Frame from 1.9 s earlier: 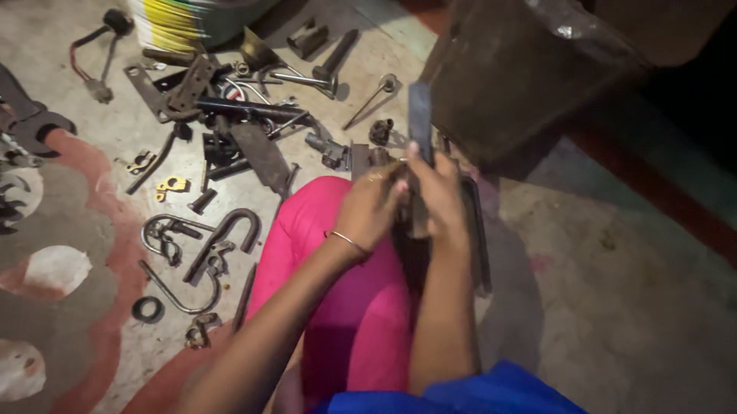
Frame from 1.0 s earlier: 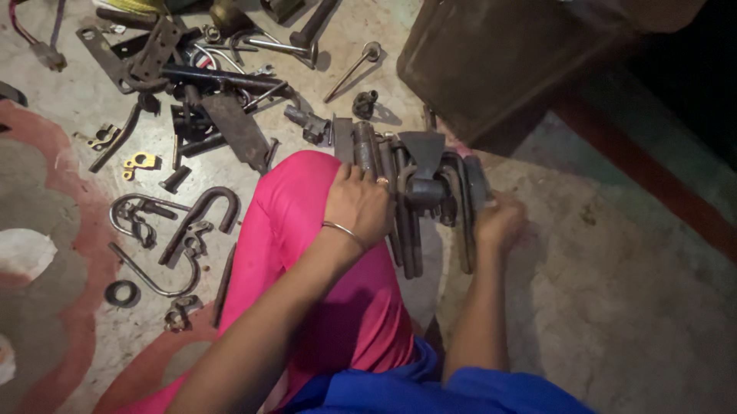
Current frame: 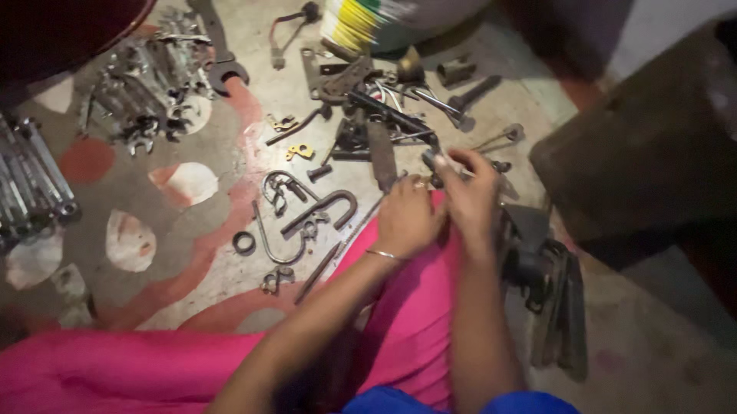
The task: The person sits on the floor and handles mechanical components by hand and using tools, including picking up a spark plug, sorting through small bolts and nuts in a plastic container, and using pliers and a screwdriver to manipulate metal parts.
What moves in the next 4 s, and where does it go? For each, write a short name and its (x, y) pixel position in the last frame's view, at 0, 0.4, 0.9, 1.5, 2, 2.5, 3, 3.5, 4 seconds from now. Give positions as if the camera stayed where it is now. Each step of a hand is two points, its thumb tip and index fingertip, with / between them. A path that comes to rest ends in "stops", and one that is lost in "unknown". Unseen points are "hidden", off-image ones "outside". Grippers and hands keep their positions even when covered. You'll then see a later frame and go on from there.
wide rusty flat blade: (381, 152) (381, 152) (374, 148) (442, 89) (543, 229) (599, 298) (595, 301) (583, 290) (607, 301)
left hand: (442, 202)/(424, 178) (368, 172)/(369, 181) (371, 177)/(373, 176) (428, 129)/(428, 123) (507, 257)/(494, 232) (490, 258)/(474, 244) (492, 256)/(475, 240) (486, 251)/(471, 240) (477, 223)/(456, 184)
right hand: (442, 166)/(453, 155) (382, 147)/(382, 141) (382, 146)/(383, 142) (445, 138)/(434, 134) (558, 255)/(537, 275) (588, 312)/(578, 328) (590, 318)/(608, 324) (579, 312)/(593, 312) (520, 230)/(536, 222)

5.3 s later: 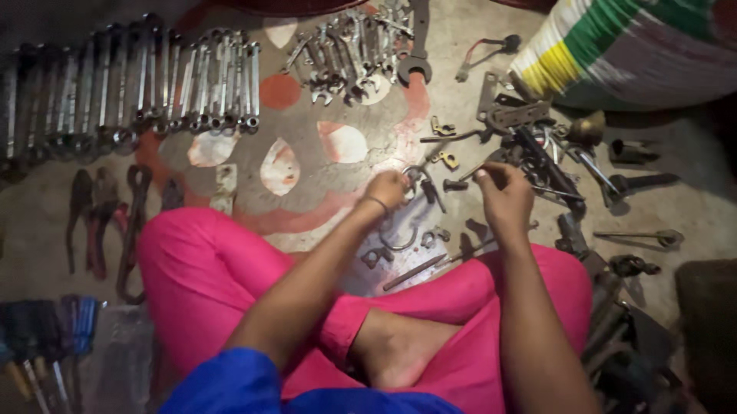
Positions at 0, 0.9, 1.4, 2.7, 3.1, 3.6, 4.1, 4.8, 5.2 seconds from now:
thin long steel J-hook: (387, 239) (387, 239) (376, 223) (295, 132) (307, 133) (309, 138) (311, 126) (313, 127) (307, 140)
shiny curved steel hook: (418, 171) (418, 171) (418, 171) (418, 171) (418, 171) (418, 171) (418, 171) (402, 164) (368, 153)
left hand: (407, 180)/(407, 189) (306, 163)/(305, 167) (311, 174)/(310, 167) (299, 154)/(294, 158) (308, 150)/(304, 150) (305, 153)/(304, 150) (309, 150)/(313, 142) (323, 152)/(330, 145) (384, 168)/(385, 178)
right hand: (482, 172)/(486, 166) (410, 197)/(414, 190) (396, 245)/(400, 243) (404, 171)/(405, 161) (405, 174)/(405, 165) (429, 169)/(435, 164) (428, 199)/(431, 193) (423, 197)/(423, 186) (383, 203)/(387, 188)

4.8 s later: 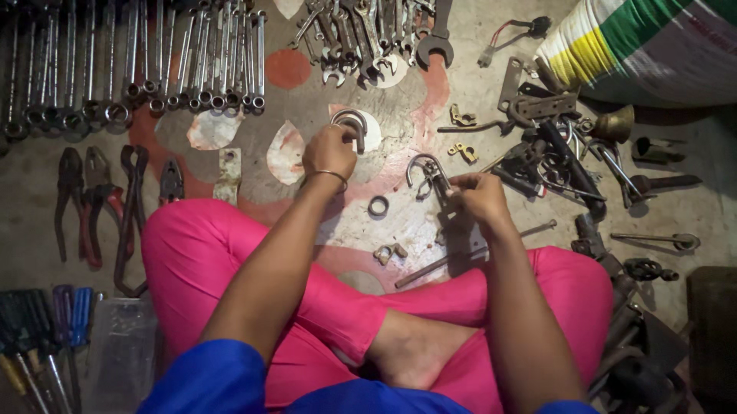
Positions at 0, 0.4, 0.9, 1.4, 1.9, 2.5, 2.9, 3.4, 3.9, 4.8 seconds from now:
thin long steel J-hook: (340, 115) (331, 130) stops
shiny curved steel hook: (426, 158) (394, 144) (324, 97) (301, 119) (313, 119) (312, 118) (317, 114) stops
dark metal ring: (378, 206) (378, 206) (378, 206) (378, 206) (378, 206) (378, 206) (376, 208) (355, 211) (335, 215) hidden
left hand: (347, 141)/(355, 135) (412, 162)/(411, 172) (318, 125)/(312, 107) (294, 135)/(290, 125) (330, 134)/(323, 130) (329, 135)/(329, 129) (387, 205)/(379, 194) (374, 171)/(373, 173) (334, 210)/(334, 204) (413, 197)/(427, 171)
right hand: (449, 193)/(449, 182) (410, 199)/(413, 183) (419, 187)/(423, 174) (419, 192)/(422, 180) (414, 194)/(418, 181) (414, 196)/(419, 182) (460, 168)/(467, 162) (447, 178)/(454, 168) (435, 195)/(443, 181) (420, 193)/(427, 186)

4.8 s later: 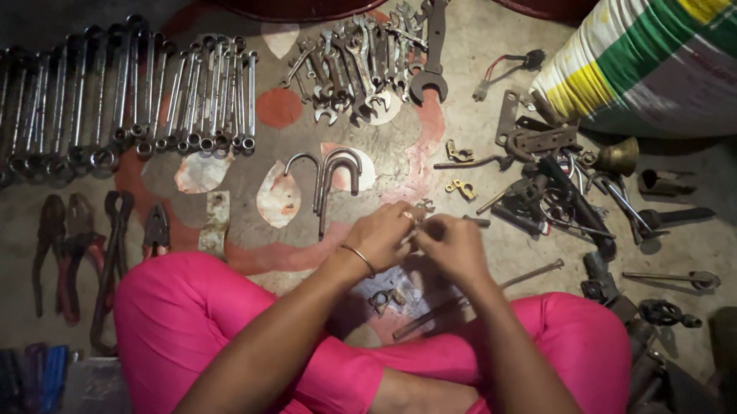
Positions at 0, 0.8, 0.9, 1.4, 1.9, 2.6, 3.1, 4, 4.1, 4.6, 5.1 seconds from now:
short black bolt: (476, 222) (472, 222) (471, 223) (473, 217) hidden hidden (401, 163) stops
bright brass battery terminal clamp: (461, 189) (461, 189) (461, 189) (461, 189) (461, 189) (461, 189) (461, 189) (461, 189) (461, 189) (441, 191) (387, 184)
left hand: (409, 241)/(423, 215) (319, 170)/(315, 164) (317, 171)/(315, 166) (319, 167)/(314, 164) (390, 197)/(384, 197) (387, 164)/(387, 155) (389, 175)/(391, 167) (389, 174)/(388, 165) (389, 177)/(390, 165) (399, 178)/(399, 173) (379, 151)/(407, 162)
right hand: (416, 235)/(423, 228) (464, 231)/(473, 216) (468, 236)/(472, 222) (467, 223)/(477, 216) (442, 218)/(450, 209) (406, 177)/(412, 167) (401, 172)/(405, 169) (397, 177)/(401, 164) (404, 175)/(408, 162) (443, 198)/(454, 185) (450, 154)/(468, 132)

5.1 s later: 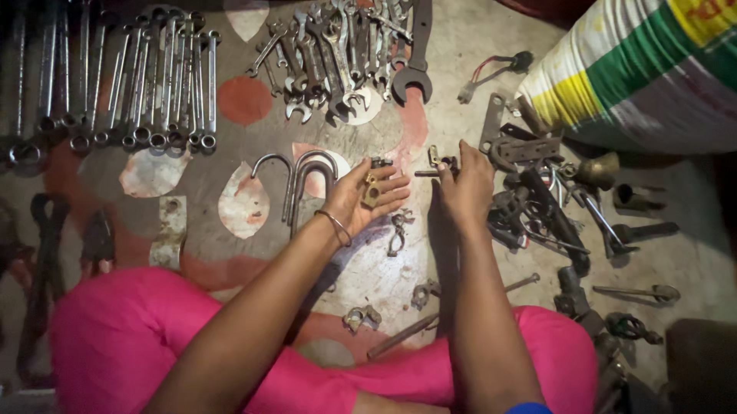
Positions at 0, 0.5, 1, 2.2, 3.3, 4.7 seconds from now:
bright brass battery terminal clamp: (371, 192) (375, 193) (366, 206) (392, 247) hidden hidden
tarnished brass battery terminal clamp: (438, 158) (431, 169) (437, 171) (416, 233) (425, 239) (426, 247)
left hand: (364, 159)/(394, 171) (353, 154)/(394, 170) (355, 176)/(377, 187) (399, 222)/(414, 216) (418, 253)/(422, 234) (418, 262)/(423, 243)
right hand: (441, 165)/(461, 143) (442, 177)/(449, 169) (437, 187)/(450, 170) (413, 263)/(426, 244) (432, 272)/(438, 252) (431, 275)/(435, 258)

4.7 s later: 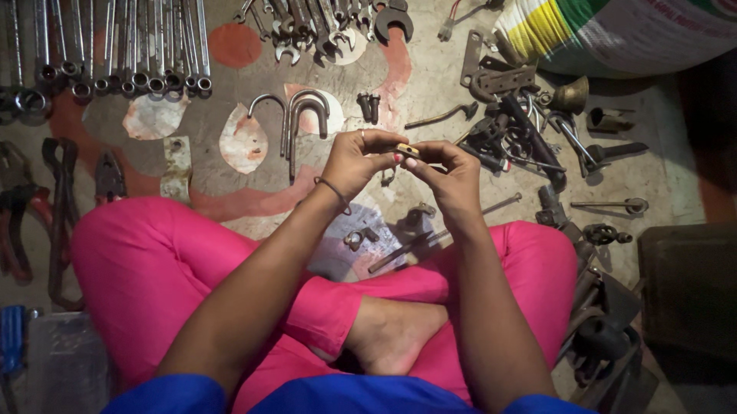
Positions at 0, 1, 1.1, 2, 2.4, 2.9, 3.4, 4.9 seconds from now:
tarnished brass battery terminal clamp: (407, 151) (407, 151) (407, 151) (409, 153) (410, 155) (415, 150) (415, 154) (258, 131)
left hand: (398, 158)/(402, 141) (397, 159)/(401, 143) (397, 159)/(401, 143) (400, 164)/(406, 143) (403, 165)/(405, 145) (397, 148)/(399, 138) (401, 156)/(405, 156) (191, 75)/(183, 59)
right hand: (410, 163)/(412, 149) (409, 164)/(412, 149) (409, 165)/(411, 149) (415, 164)/(419, 150) (416, 164)/(421, 151) (424, 162)/(426, 151) (431, 157)/(427, 154) (258, 140)/(256, 138)

